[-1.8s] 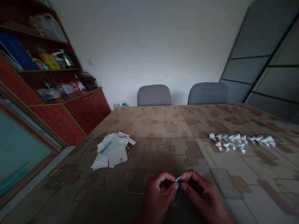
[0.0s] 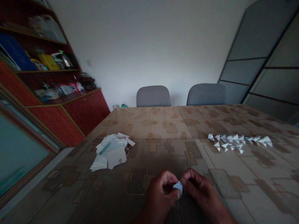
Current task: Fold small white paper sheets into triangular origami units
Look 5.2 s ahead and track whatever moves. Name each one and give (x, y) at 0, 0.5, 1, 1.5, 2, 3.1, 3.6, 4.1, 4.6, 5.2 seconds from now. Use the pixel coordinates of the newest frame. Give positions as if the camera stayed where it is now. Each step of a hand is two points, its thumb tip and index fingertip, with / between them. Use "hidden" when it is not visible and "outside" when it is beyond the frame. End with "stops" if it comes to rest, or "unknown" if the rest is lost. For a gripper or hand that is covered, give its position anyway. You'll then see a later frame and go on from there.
folded white paper: (178, 187) (179, 180) (181, 182) (179, 181) (180, 180) (178, 185) (179, 186) (181, 179) (177, 185) (178, 193)
left hand: (176, 193)/(176, 186) (177, 186)/(173, 175) (176, 186)/(177, 172) (175, 178)/(174, 183) (175, 179)/(176, 186) (174, 183)/(176, 188) (175, 182)/(178, 186) (173, 179)/(174, 179) (173, 183)/(176, 185) (175, 187)/(179, 191)
right hand: (181, 179)/(185, 189) (183, 179)/(186, 184) (181, 182)/(185, 191) (183, 180)/(188, 189) (181, 182)/(182, 187) (182, 183)/(182, 190) (183, 182)/(182, 189) (181, 176)/(185, 183) (182, 183)/(180, 177) (183, 182)/(181, 188)

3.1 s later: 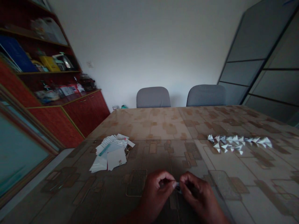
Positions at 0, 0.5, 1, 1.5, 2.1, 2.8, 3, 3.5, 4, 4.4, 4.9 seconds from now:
folded white paper: (178, 187) (179, 187) (181, 180) (177, 186) (178, 195) (181, 189) (181, 185) (178, 180) (179, 184) (177, 184) (176, 175)
left hand: (174, 184)/(176, 189) (175, 184)/(178, 188) (173, 180)/(174, 180) (173, 184)/(176, 187) (174, 188)/(179, 193) (178, 183)/(176, 187) (177, 182)/(176, 186) (178, 182)/(174, 185) (175, 185)/(175, 187) (174, 177)/(174, 180) (178, 182)/(176, 180)
right hand: (181, 185)/(182, 192) (183, 184)/(182, 191) (181, 177)/(185, 184) (182, 184)/(180, 178) (183, 183)/(181, 190) (185, 185)/(183, 191) (184, 181)/(184, 187) (182, 182)/(180, 175) (186, 183)/(182, 176) (184, 183)/(181, 183) (182, 182)/(180, 174)

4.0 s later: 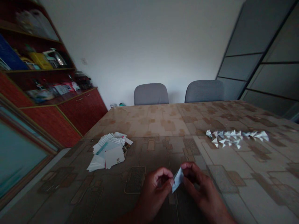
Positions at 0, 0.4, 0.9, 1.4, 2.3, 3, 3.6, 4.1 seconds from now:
folded white paper: (178, 180) (175, 180) (174, 171) (175, 173) (174, 174) stops
left hand: (174, 181)/(174, 183) (173, 174)/(172, 176) (176, 178)/(174, 176) (174, 178)/(174, 178) (173, 175)/(173, 174) (176, 181)/(175, 172) (173, 178)/(174, 175) (173, 178)/(174, 176)
right hand: (184, 178)/(181, 172) (183, 179)/(179, 179) (180, 178)/(178, 171) (182, 178)/(176, 174) (180, 177)/(176, 178) (183, 179)/(179, 178) (180, 180)/(175, 181) (179, 181)/(175, 181)

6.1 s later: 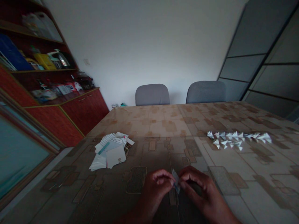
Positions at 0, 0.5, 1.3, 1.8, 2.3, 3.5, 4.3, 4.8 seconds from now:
folded white paper: (176, 181) (176, 179) (174, 177) (174, 175) (175, 177) (177, 177) (178, 181) (178, 182)
left hand: (175, 182)/(174, 183) (176, 187)/(176, 179) (174, 184)/(174, 181) (175, 182)/(173, 175) (175, 182)/(174, 176) (177, 182)/(175, 172) (178, 187)/(175, 173) (176, 187)/(177, 175)
right hand: (182, 185)/(181, 190) (181, 181)/(179, 186) (182, 182)/(177, 187) (183, 178)/(178, 181) (184, 180)/(179, 185) (184, 177)/(178, 179) (184, 189)/(178, 183) (187, 190)/(180, 184)

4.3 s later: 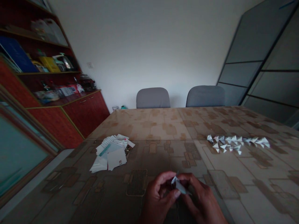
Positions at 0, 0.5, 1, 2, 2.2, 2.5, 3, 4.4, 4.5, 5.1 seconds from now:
folded white paper: (178, 184) (178, 185) (178, 188) (175, 189) (177, 189) (176, 192) (177, 183) (175, 186) (176, 187) (177, 191)
left hand: (178, 190)/(175, 176) (176, 190)/(177, 178) (176, 192)/(177, 185) (175, 189)/(176, 187) (176, 188)/(177, 185) (174, 188)/(176, 189) (174, 182)/(170, 183) (176, 178)/(172, 187) (177, 179)/(173, 189) (176, 186)/(174, 192)
right hand: (184, 192)/(178, 186) (187, 193)/(180, 186) (182, 191)/(177, 192) (181, 189)/(176, 192) (182, 188)/(177, 192) (182, 188)/(177, 193) (181, 185)/(180, 186) (180, 181)/(180, 190) (180, 181)/(179, 192) (180, 182)/(180, 187)

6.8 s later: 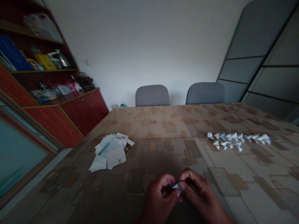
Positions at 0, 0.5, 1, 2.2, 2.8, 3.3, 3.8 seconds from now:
left hand: (180, 191)/(178, 188) (176, 190)/(172, 184) (176, 186)/(175, 188) (180, 188)/(175, 195) (178, 183)/(175, 191) (175, 184)/(176, 189) (182, 202)/(179, 197)
right hand: (179, 182)/(182, 192) (178, 188)/(178, 192) (179, 184)/(181, 193) (180, 179)/(181, 180) (178, 181)/(180, 187) (183, 178)/(184, 183) (185, 181)/(181, 177)

